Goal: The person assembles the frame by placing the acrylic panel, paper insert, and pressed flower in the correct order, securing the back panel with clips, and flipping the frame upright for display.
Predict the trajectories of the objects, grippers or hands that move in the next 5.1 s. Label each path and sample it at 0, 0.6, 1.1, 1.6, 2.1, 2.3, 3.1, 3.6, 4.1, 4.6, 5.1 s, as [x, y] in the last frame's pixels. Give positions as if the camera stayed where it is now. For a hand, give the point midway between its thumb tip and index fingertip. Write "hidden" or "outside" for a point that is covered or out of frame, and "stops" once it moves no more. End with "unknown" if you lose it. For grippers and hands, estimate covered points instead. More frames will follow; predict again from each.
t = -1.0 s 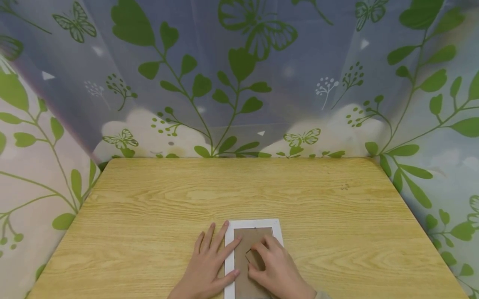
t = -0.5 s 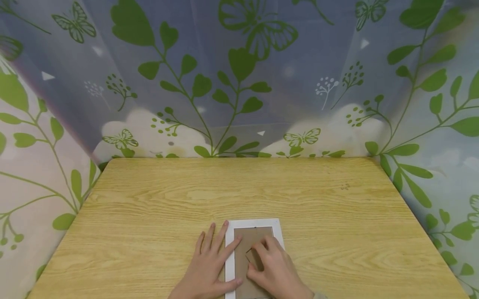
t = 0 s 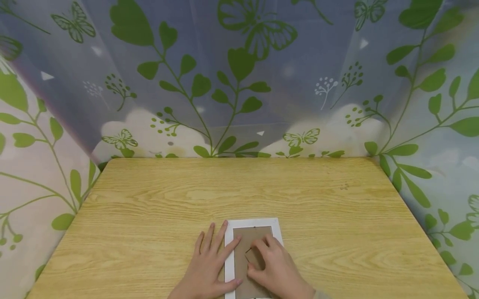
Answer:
right hand: [250, 250] [260, 235] [260, 236] [260, 251] [258, 226] [258, 219] [258, 221] [258, 222] [257, 222] [256, 221] [261, 243]

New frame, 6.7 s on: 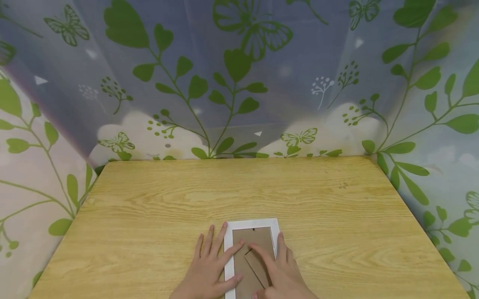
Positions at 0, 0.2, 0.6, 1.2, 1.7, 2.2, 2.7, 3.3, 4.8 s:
white picture frame: [254, 262] [254, 262] [254, 262] [253, 260] [253, 246] [253, 223] [251, 209] [252, 208] [248, 197]
right hand: [251, 260] [250, 261] [252, 261] [265, 243] [268, 230] [266, 209] [264, 196] [269, 194] [260, 193]

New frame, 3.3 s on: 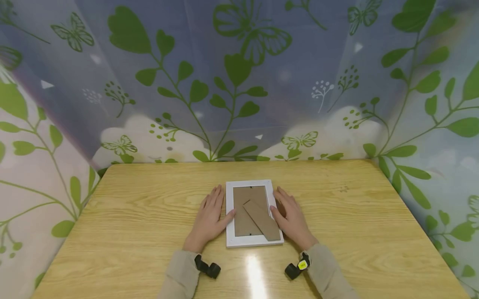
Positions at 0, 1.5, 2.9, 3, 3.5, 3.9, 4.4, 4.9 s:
white picture frame: [252, 211] [249, 200] [259, 195] [260, 195] [259, 195] [262, 195] [266, 196] [271, 196]
left hand: [229, 196] [236, 192] [262, 180] [259, 179] [240, 184] [250, 195] stops
right hand: [270, 197] [260, 196] [266, 170] [262, 167] [258, 168] [262, 169] [269, 169] [278, 168]

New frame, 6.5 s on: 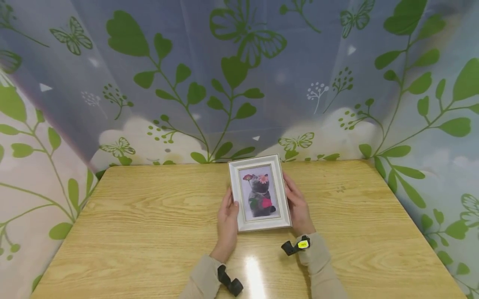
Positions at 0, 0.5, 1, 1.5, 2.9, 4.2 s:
white picture frame: [259, 193] [256, 191] [254, 194] [253, 190] [246, 190] [240, 193]
left hand: [234, 191] [233, 191] [229, 193] [230, 193] [235, 176] [245, 178]
right hand: [281, 177] [281, 177] [278, 182] [277, 185] [254, 204] [255, 191]

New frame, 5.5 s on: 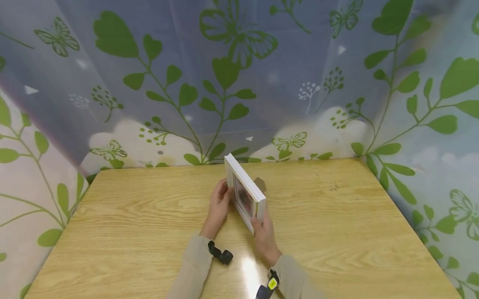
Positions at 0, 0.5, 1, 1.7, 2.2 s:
white picture frame: [244, 194] [247, 194] [249, 190] [247, 183] [247, 181]
left hand: [233, 182] [226, 192] [227, 196] [225, 192] [226, 190]
right hand: [255, 201] [265, 191] unknown

